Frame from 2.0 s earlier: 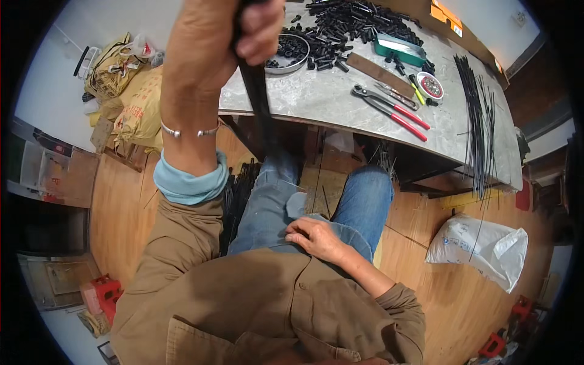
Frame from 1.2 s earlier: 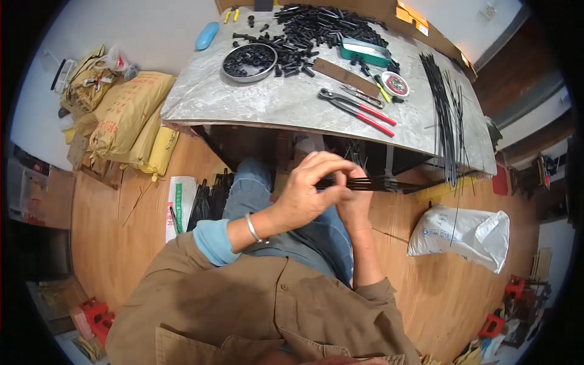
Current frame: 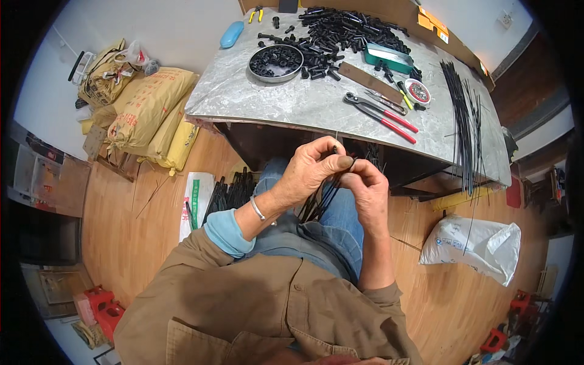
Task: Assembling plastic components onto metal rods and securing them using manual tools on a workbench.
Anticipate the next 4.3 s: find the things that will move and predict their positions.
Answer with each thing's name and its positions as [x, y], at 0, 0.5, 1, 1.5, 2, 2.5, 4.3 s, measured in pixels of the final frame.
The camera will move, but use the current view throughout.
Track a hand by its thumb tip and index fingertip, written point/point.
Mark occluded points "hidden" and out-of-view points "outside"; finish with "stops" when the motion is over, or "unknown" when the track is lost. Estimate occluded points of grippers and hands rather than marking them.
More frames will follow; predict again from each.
bundle of black metal rods: [324, 192] [324, 187] [320, 197] [320, 181] [320, 171] [317, 168] [329, 172]
small black plastic cap: hidden hidden hidden hidden hidden [337, 120] [348, 129]
left hand: [349, 161]/[344, 165] [353, 166]/[344, 169] [360, 157]/[344, 160] [278, 67]/[278, 62] [280, 72]/[275, 71] [339, 108]/[345, 121] [345, 122]/[348, 123]
right hand: [346, 170]/[343, 170] [361, 159]/[357, 154] [336, 169]/[335, 164] [335, 162]/[337, 164] [334, 152]/[335, 156] [329, 151]/[327, 153] [335, 155]/[334, 157]

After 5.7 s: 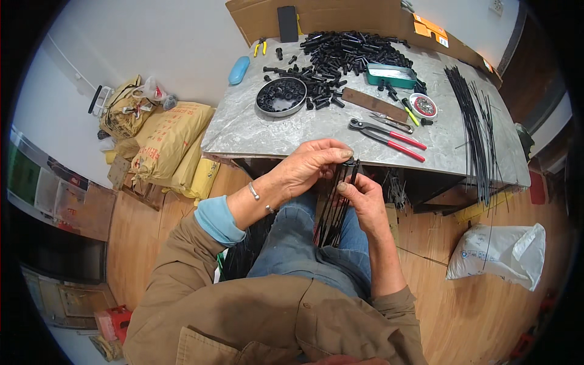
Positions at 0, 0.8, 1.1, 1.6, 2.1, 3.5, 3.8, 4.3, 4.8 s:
bundle of black metal rods: [335, 203] [334, 203] [334, 205] [336, 215] [331, 210] [322, 214] [317, 213] [312, 219] [306, 215]
small black plastic cap: [350, 160] [351, 158] [353, 163] [353, 181] [345, 159] [328, 171] [313, 160] [325, 178] [313, 176]
left hand: [344, 151]/[350, 153] [351, 163]/[354, 156] [351, 167]/[354, 160] [350, 181]/[362, 177] [350, 166]/[348, 156] [340, 184]/[338, 186] [320, 161]/[330, 177] [315, 161]/[330, 183] [302, 155]/[323, 181]
right hand: [340, 185]/[340, 187] [349, 179]/[347, 185] [349, 181]/[347, 187] [343, 197]/[348, 202] [338, 175]/[342, 189] [334, 197]/[335, 201] [347, 184]/[352, 183] [338, 172]/[344, 175] [388, 138]/[395, 135]

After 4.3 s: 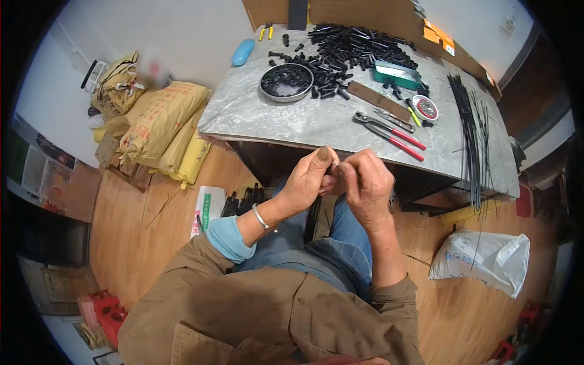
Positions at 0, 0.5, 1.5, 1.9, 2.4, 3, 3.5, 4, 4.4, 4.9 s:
bundle of black metal rods: [315, 208] [308, 203] [300, 210] [298, 212] [300, 217] [297, 214] [296, 217] [294, 217] [301, 215] [305, 203]
red-handled pincers: [388, 131] [385, 132] [379, 169] [357, 207] [362, 213] [365, 202] [356, 218] [357, 219] [354, 222] [429, 111]
small black plastic cap: [330, 167] [318, 165] hidden hidden hidden hidden hidden hidden hidden hidden
left hand: [323, 149]/[333, 173] [309, 142]/[326, 171] [315, 140]/[335, 162] [316, 141]/[337, 170] [321, 148]/[339, 175] [320, 148]/[334, 175] [317, 153]/[336, 184] [319, 156]/[335, 193] [327, 157]/[338, 192] [309, 141]/[331, 173]
right hand: [344, 162]/[349, 166] [389, 135]/[396, 133] [391, 180]/[390, 169] [356, 226]/[361, 213] [359, 232]/[356, 225] [360, 233]/[366, 216] [358, 226]/[350, 235] [355, 228]/[350, 234] [348, 227]/[358, 241] [430, 115]/[432, 112]

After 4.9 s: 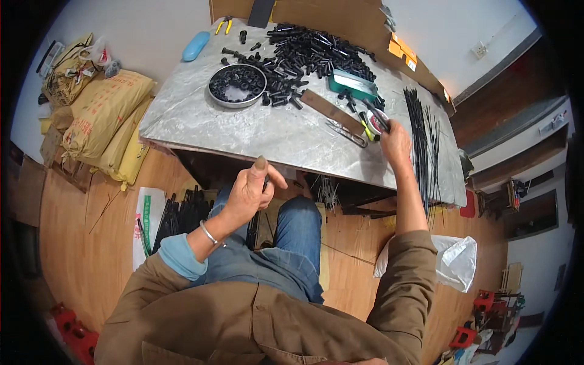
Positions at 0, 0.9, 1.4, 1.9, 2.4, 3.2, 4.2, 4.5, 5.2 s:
bundle of black metal rods: [255, 224] [253, 211] [249, 226] [248, 237] [243, 239] [241, 239] [230, 238] [237, 245] [244, 246]
red-handled pincers: [383, 125] [392, 109] [313, 175] [295, 184] [288, 186] [288, 188] [283, 235] [294, 245] [308, 239]
small black plastic cap: hidden hidden [269, 179] [262, 184] [255, 188] hidden hidden hidden hidden
left hand: [260, 158]/[280, 190] [257, 153]/[281, 185] [268, 182]/[291, 168] [269, 206]/[276, 174] [242, 187]/[268, 169] [250, 189]/[272, 171] [242, 163]/[268, 204] [253, 175]/[274, 215] [265, 173]/[279, 207]
right hand: [384, 129]/[386, 127] [388, 112]/[392, 118] [299, 170]/[294, 183] [281, 174]/[283, 179] [272, 181]/[265, 188] [271, 184]/[267, 187] [279, 245]/[268, 232] [284, 251]/[282, 257] [296, 246]/[297, 247]

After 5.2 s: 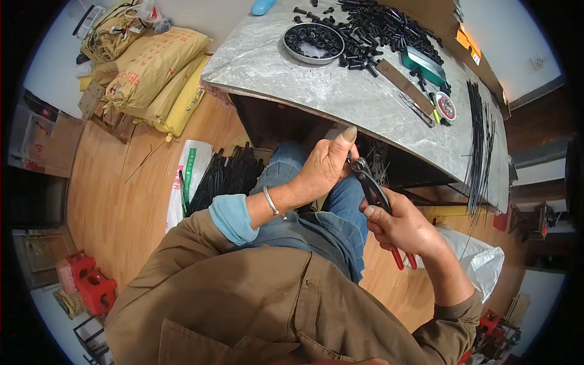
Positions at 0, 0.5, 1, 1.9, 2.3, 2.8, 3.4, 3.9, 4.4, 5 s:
bundle of black metal rods: [312, 203] [294, 143] [237, 182] hidden hidden hidden hidden hidden hidden hidden
red-handled pincers: [379, 205] [383, 139] [406, 115] [404, 120] stops
bunch of thin black metal rods: [484, 151] [484, 151] [484, 151] [483, 152] [478, 135] [500, 130] [559, 125] [423, 160] [405, 93] hidden
left hand: [351, 128]/[353, 168] [274, 18]/[300, 20] [227, 149]/[230, 148] [232, 176]/[224, 174] [233, 179]/[228, 179] [233, 175]/[229, 174] [261, 161]/[261, 164] [270, 151]/[274, 157] [400, 109]/[403, 125] unknown
right hand: [364, 212]/[364, 213] [376, 144]/[388, 139] [393, 119]/[409, 115] [484, 150]/[487, 155] [478, 135]/[479, 141] [498, 134]/[501, 138] [555, 121]/[551, 130] [408, 177]/[401, 171] [385, 130]/[393, 105] [419, 28]/[408, 34]

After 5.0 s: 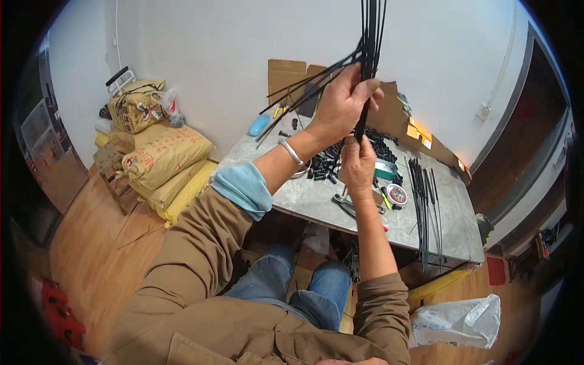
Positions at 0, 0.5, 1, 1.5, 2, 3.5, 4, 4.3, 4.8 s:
bunch of thin black metal rods: [366, 91] [339, 135] [360, 167] [355, 152] [365, 157] [384, 165] [352, 154] [343, 149] [354, 143]
single thin black metal rod: hidden hidden hidden hidden hidden hidden hidden [388, 222] [383, 158]
left hand: [377, 87]/[374, 87] [330, 116]/[330, 121] [338, 122]/[329, 137] [362, 118]/[365, 127] [367, 117]/[378, 133] [354, 143]/[363, 157] [359, 125]/[365, 132] [354, 117]/[360, 121] [365, 134]/[370, 136]
right hand: [348, 142]/[343, 148] [342, 164]/[332, 168] [353, 177]/[352, 175] [351, 201]/[350, 187] [367, 201]/[366, 192] [376, 171]/[379, 170] [364, 190]/[361, 192] [389, 221]/[394, 224] [381, 167]/[382, 169]

